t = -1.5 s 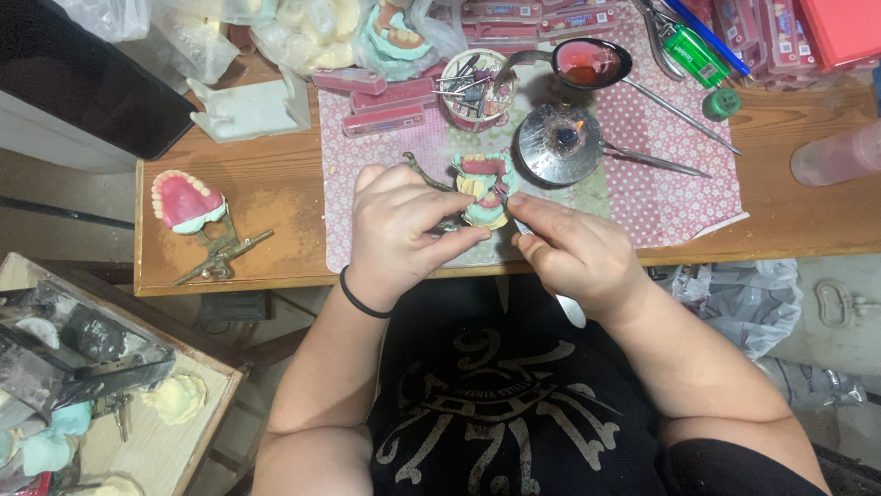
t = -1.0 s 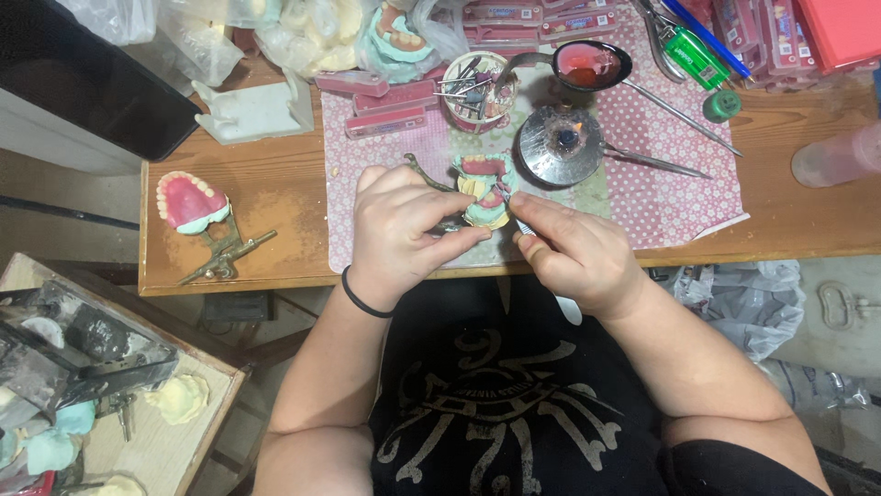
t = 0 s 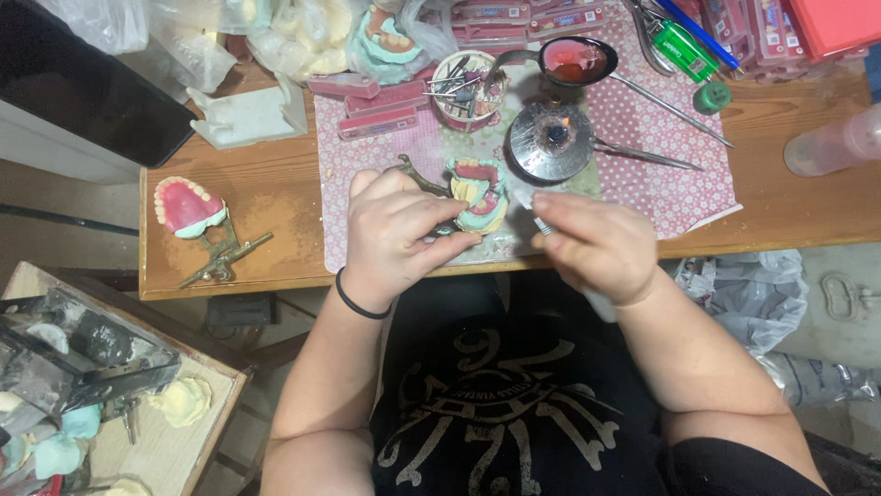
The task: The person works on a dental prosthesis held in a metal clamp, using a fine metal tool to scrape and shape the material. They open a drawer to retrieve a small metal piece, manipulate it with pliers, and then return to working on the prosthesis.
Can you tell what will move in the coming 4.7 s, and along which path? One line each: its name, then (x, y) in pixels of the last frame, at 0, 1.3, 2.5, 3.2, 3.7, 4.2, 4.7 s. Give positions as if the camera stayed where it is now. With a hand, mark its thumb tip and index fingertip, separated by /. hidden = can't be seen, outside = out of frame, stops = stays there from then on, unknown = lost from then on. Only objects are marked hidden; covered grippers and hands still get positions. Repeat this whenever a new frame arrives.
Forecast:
dental model in brass articulator clamp: (475, 194) (452, 166) (452, 164) (450, 157) (466, 177) (471, 171) (474, 171)
flat-handled steel scalpel: (562, 251) (727, 97) (687, 129) stops
left hand: (481, 233)/(465, 207) (457, 205)/(442, 187) (443, 200)/(445, 186) (463, 183)/(446, 180) (476, 210)/(460, 198) (462, 214)/(464, 195) (478, 204)/(463, 195)
right hand: (549, 235)/(541, 230) (722, 141)/(696, 129) (496, 209)/(507, 203) outside (556, 229)/(557, 208) (495, 197)/(492, 197) outside

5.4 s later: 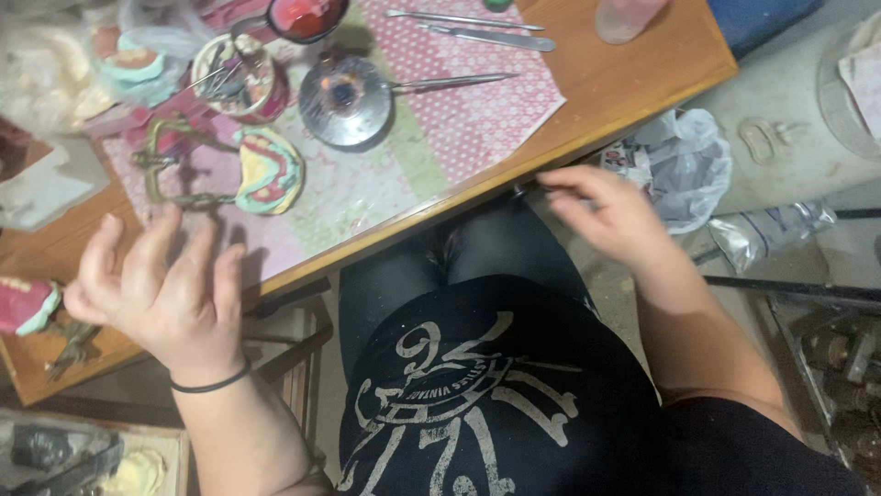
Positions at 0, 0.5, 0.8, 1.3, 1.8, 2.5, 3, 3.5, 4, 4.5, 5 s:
wooden drawer with scissors and hand tools: (530, 189) (538, 222) (539, 256) stops
wooden drawer with pens and small packets: hidden hidden (278, 301) (260, 362) (280, 379) stops
red and black wire cutters: hidden (544, 228) (544, 228) (522, 212) (599, 174) (264, 376) (229, 328) (487, 266) (476, 291) (461, 325) (461, 325)
coil of steel wire: hidden hidden hidden (260, 330) (260, 330) (195, 386) (207, 377) (201, 362) (236, 367) (236, 383) (247, 385)
left hand: (236, 248)/(210, 221) (236, 307)/(234, 314) (284, 317)/(276, 314) (320, 410)/(312, 410) (277, 407)/(277, 404) (127, 452)/(134, 442) (102, 455)/(119, 431) (92, 441)/(109, 415) (120, 415)/(138, 397) (115, 439)/(165, 385) (228, 450)/(190, 437)
right hand: (557, 203)/(545, 180) (560, 302)/(545, 284) (583, 297)/(592, 299) (547, 214)/(573, 204) (628, 193)/(619, 171) (328, 370)/(309, 323) (280, 338)/(265, 311) (513, 291)/(501, 263) (425, 317)/(404, 303) (274, 389)/(280, 385) (289, 403)/(273, 405)

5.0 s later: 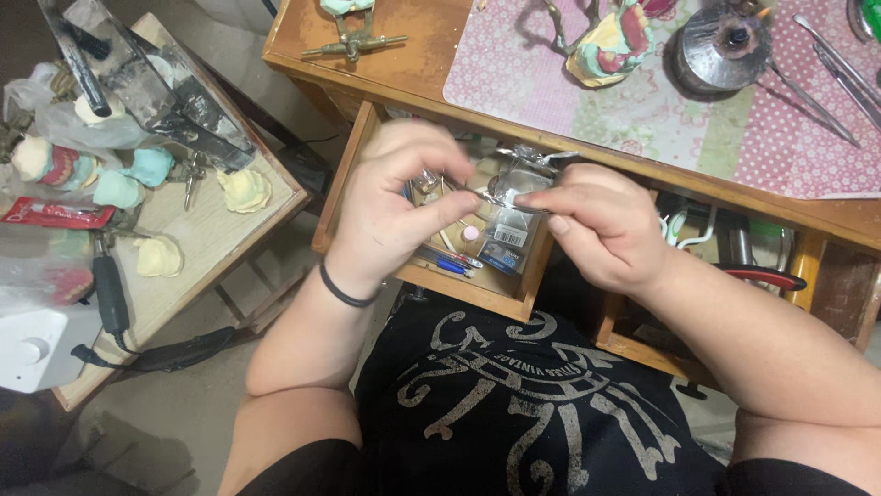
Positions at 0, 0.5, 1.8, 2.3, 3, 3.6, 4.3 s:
red and black wire cutters: (750, 274) (750, 274) (750, 274) (750, 274) (750, 274) (716, 288) (560, 207)
coil of steel wire: (502, 176) (452, 152) (504, 198) (504, 188) (496, 155) (428, 135) (454, 138)
left hand: (484, 201)/(469, 167) (477, 205)/(472, 206) (495, 190)/(504, 180) (508, 185)/(483, 181) (423, 168)/(455, 163) (412, 141)/(427, 119) (494, 196)/(511, 157)
right hand: (552, 210)/(528, 203) (501, 237)/(489, 218) (554, 191)/(534, 198) (568, 185)/(544, 190) (795, 118)/(784, 118) (743, 324)/(752, 297) (596, 254)/(543, 220)

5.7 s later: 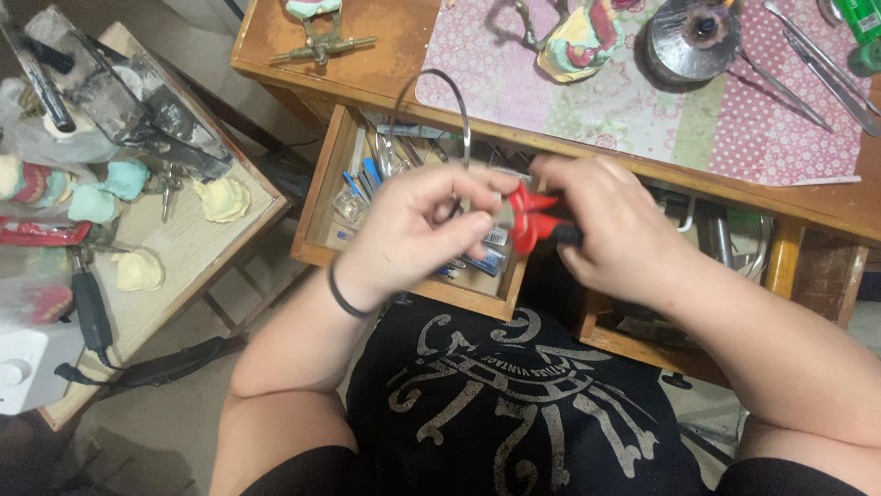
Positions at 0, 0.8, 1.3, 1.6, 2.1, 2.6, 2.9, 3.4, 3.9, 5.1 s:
red and black wire cutters: (537, 222) (563, 202) (607, 171) (608, 172) (575, 199) (598, 184) (613, 163) (532, 208) (534, 207) (534, 229)
coil of steel wire: (429, 135) (338, 27) (376, 25) (344, 24) (483, 208) (497, 198) (415, 162) (421, 150) (432, 153) (417, 145)
left hand: (489, 219)/(495, 213) (464, 49)/(455, 52) outside/(476, 14) (450, 92)/(445, 112) (488, 182)/(486, 134) (450, 159)/(470, 170) (416, 177)/(440, 140) (466, 218)/(490, 171) (479, 217)/(505, 177) (469, 227)/(472, 243)
right hand: (569, 235)/(545, 193) (589, 198)/(577, 168) (625, 171)/(624, 136) (596, 180)/(597, 155) (538, 237)/(533, 212) (539, 223)/(539, 202) (553, 208)/(574, 158) (568, 245)/(525, 221) (566, 246)/(528, 234) (548, 227)/(544, 198)

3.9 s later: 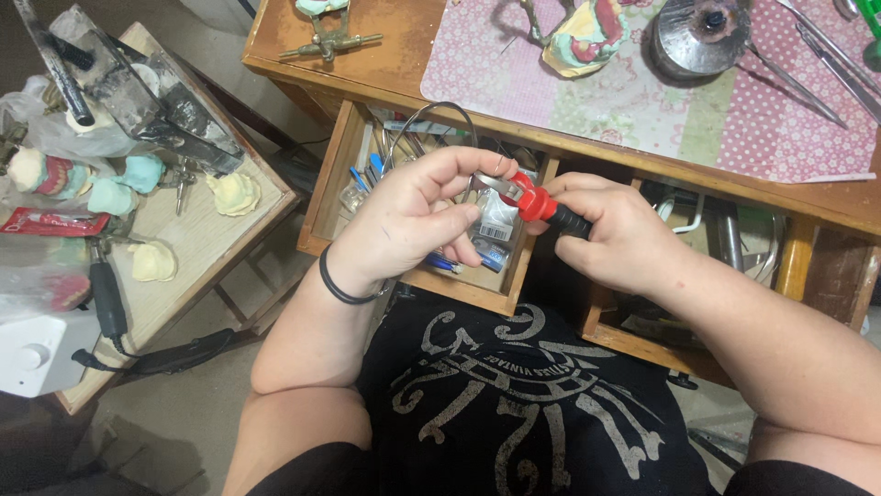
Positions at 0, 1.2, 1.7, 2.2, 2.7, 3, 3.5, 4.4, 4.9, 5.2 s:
wooden drawer with scissors and hand tools: (723, 287) (723, 287) (723, 287) (723, 287) (723, 287) (742, 287) (759, 231) hidden hidden hidden
wooden drawer with pens and small packets: (428, 208) (428, 208) (428, 208) (428, 208) (428, 208) (423, 203) (440, 149) hidden hidden hidden
red and black wire cutters: (535, 201) (536, 224) (654, 132) (778, 125) (768, 265) (772, 249) hidden hidden hidden hidden
coil of steel wire: (434, 146) (417, 136) (403, 38) (378, 122) (460, 167) (451, 173) hidden hidden hidden hidden
left hand: (479, 209)/(505, 170) (466, 217)/(470, 234) (502, 13)/(507, 10) (443, 175)/(440, 156) (502, 280)/(476, 237) (444, 308)/(460, 231) (480, 178)/(429, 100) (496, 66)/(493, 67) (479, 7)/(484, 17) (522, 44)/(516, 26)
right hand: (568, 241)/(530, 229) (551, 222)/(547, 193) (641, 149)/(652, 126) (744, 204)/(752, 143) (752, 308)/(805, 254) (716, 375)/(772, 269) (730, 265)/outside outside outside outside/(877, 51)

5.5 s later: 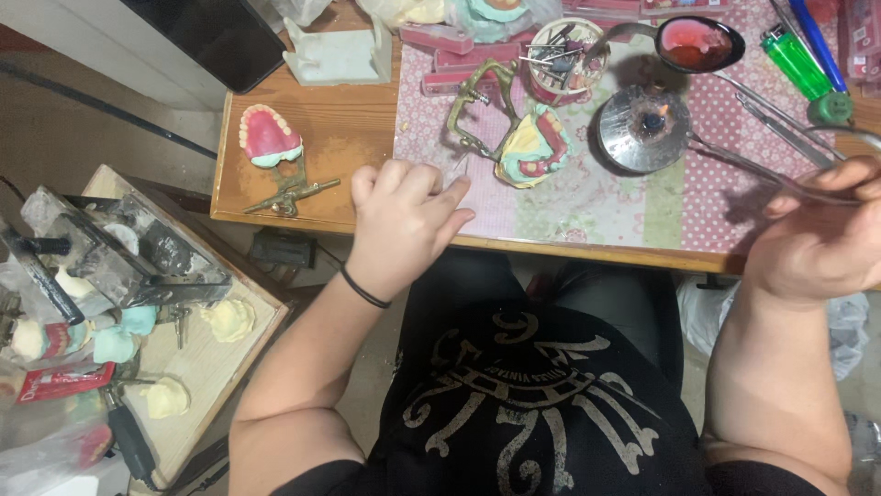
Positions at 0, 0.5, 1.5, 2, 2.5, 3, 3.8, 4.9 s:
steel pliers with curved handles: (833, 165) (830, 174) (815, 175) (807, 176) (851, 185) (630, 201) (640, 201) (581, 235)
short piece of steel wire: hidden hidden hidden (482, 235) (523, 227) (581, 214) (581, 222) (555, 215)
left hand: (473, 212)/(464, 186) (488, 200)/(461, 161) (496, 238)/(477, 190) (474, 240)/(481, 238) (483, 232)/(482, 231) (563, 218)/(563, 220) (578, 234)/(572, 214) (558, 228)/(550, 221)
right hand: (880, 204)/(840, 188) (859, 209)/(838, 201) (842, 206)/(818, 206) (843, 210)/(820, 199) (855, 209)/(822, 179) (583, 232)/(590, 214) (581, 221)/(589, 214) (583, 241)/(556, 243)

